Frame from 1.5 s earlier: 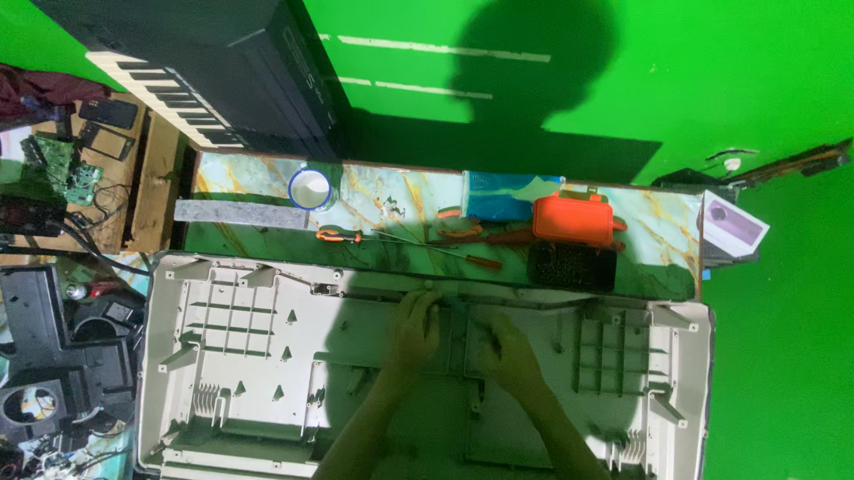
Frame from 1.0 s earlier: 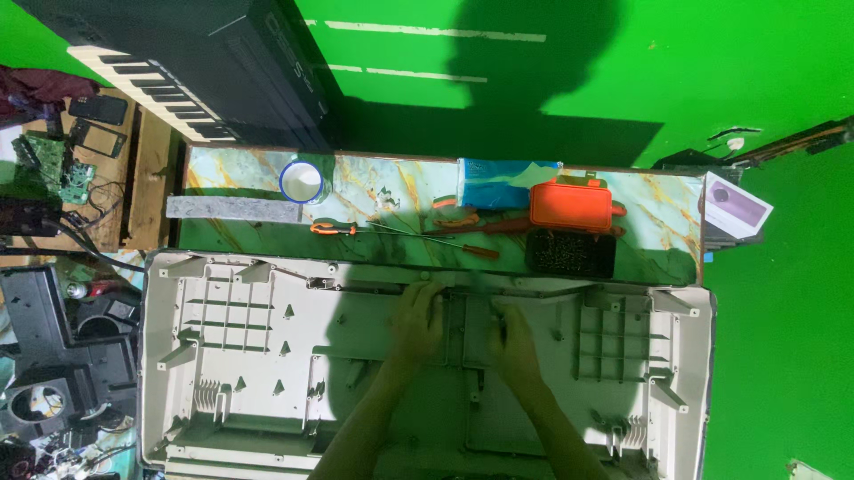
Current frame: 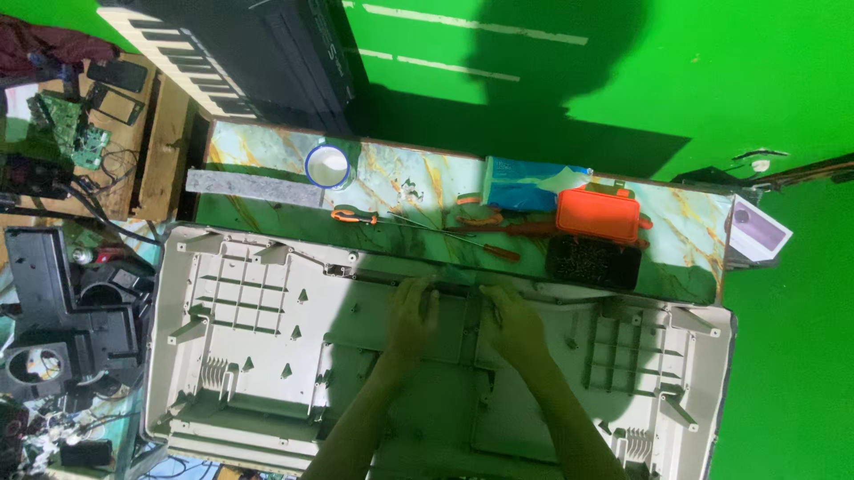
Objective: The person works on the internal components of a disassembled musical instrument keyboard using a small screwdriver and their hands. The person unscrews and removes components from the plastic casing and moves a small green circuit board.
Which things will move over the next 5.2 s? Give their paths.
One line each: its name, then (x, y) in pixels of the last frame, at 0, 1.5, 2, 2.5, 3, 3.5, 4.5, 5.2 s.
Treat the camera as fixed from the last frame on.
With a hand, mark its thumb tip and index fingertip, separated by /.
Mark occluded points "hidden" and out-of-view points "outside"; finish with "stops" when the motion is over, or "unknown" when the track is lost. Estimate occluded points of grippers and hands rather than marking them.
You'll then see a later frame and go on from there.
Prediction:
right hand: (489, 312)/(484, 291) (498, 308)/(496, 286) (491, 309)/(482, 287) (490, 323)/(481, 302) (491, 307)/(489, 284) (491, 315)/(485, 293) (489, 307)/(485, 290) (506, 305)/(496, 275)

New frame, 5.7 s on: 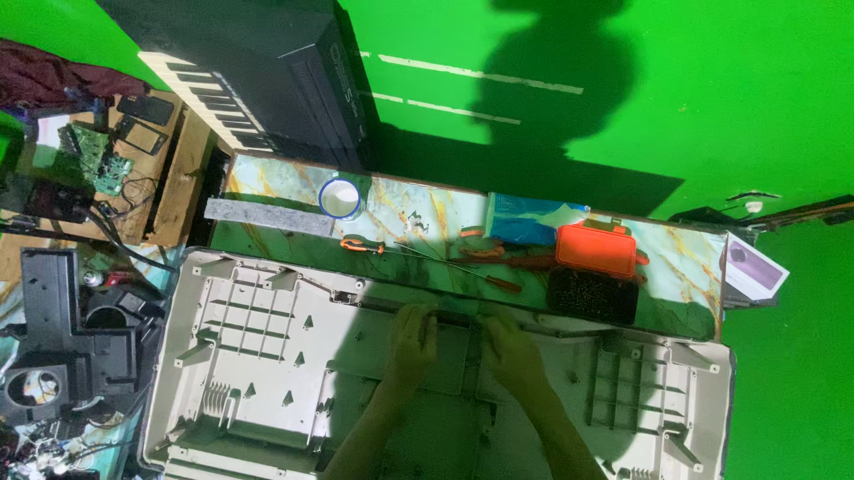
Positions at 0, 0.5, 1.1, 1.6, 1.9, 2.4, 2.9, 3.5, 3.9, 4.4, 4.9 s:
small green circuit board: (462, 311) (454, 311) (468, 311) (462, 311) (464, 309) (459, 310) (460, 318) (471, 336) (472, 354) (471, 365) (469, 382)
left hand: (433, 317)/(434, 307) (431, 319)/(432, 308) (433, 317)/(432, 305) (433, 319)/(434, 307) (434, 321)/(434, 307) (436, 323)/(430, 304) (435, 325)/(435, 309) (448, 347)/(445, 325) (449, 359)/(444, 338) (443, 368)/(444, 351) (443, 380)/(445, 365)
right hand: (490, 337)/(486, 320) (484, 344)/(479, 324) (496, 327)/(498, 310) (493, 333)/(490, 311) (493, 329)/(491, 308) (485, 338)/(483, 320) (490, 363)/(489, 334) (501, 350)/(498, 334) (501, 372)/(499, 354) (501, 379)/(499, 363) (494, 400)/(488, 377)

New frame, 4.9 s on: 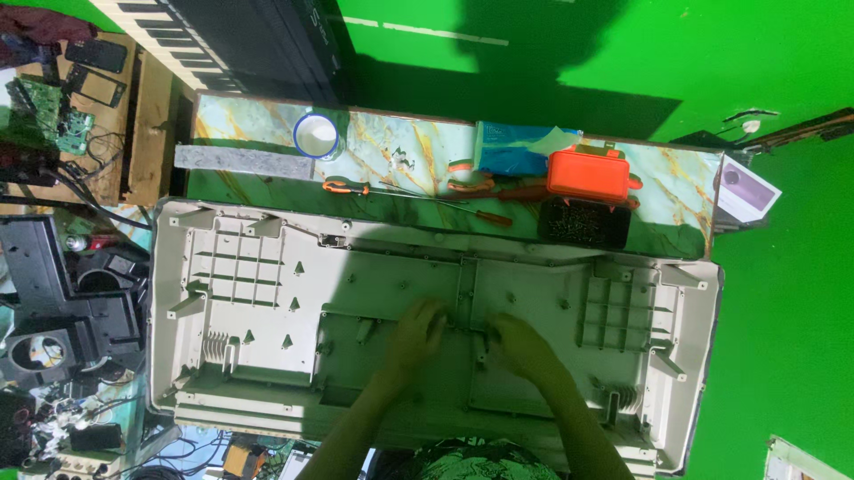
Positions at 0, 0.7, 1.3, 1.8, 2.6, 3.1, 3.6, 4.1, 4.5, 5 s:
small green circuit board: (466, 321) (469, 309) (463, 310) (468, 307) (468, 298) (470, 303) (468, 309) (465, 289) (469, 283) (463, 309)
left hand: (440, 321)/(442, 307) (450, 325)/(451, 303) (448, 317)/(445, 298) (443, 323)/(443, 305) (444, 302)/(442, 281) (448, 308)/(445, 291) (446, 307)/(446, 293) (447, 298)/(445, 278) (448, 291)/(448, 272) (448, 322)/(452, 296)
right hand: (490, 336)/(484, 316) (498, 316)/(494, 303) (491, 327)/(488, 310) (494, 316)/(497, 305) (489, 314)/(492, 302) (490, 320)/(494, 311) (488, 322)/(490, 311) (483, 288)/(480, 269) (487, 284)/(491, 272) (482, 330)/(482, 317)

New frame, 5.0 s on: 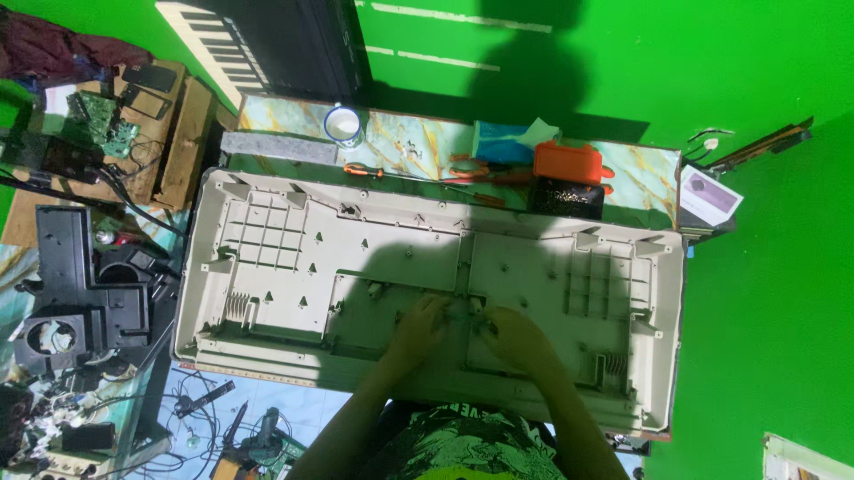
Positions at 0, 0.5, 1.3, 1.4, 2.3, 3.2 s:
small green circuit board: (462, 311) (453, 316) (446, 314) (446, 315) (427, 318) (432, 322)
left hand: (448, 322)/(451, 298) (438, 321)/(435, 297) (424, 319)/(421, 297) (421, 323)/(420, 300) (415, 322)/(418, 303) (413, 321)/(412, 307)
right hand: (480, 330)/(480, 320) (472, 336)/(472, 314) (470, 336)/(459, 308) (468, 336)/(459, 313) (444, 332)/(441, 312) (442, 334)/(435, 314)

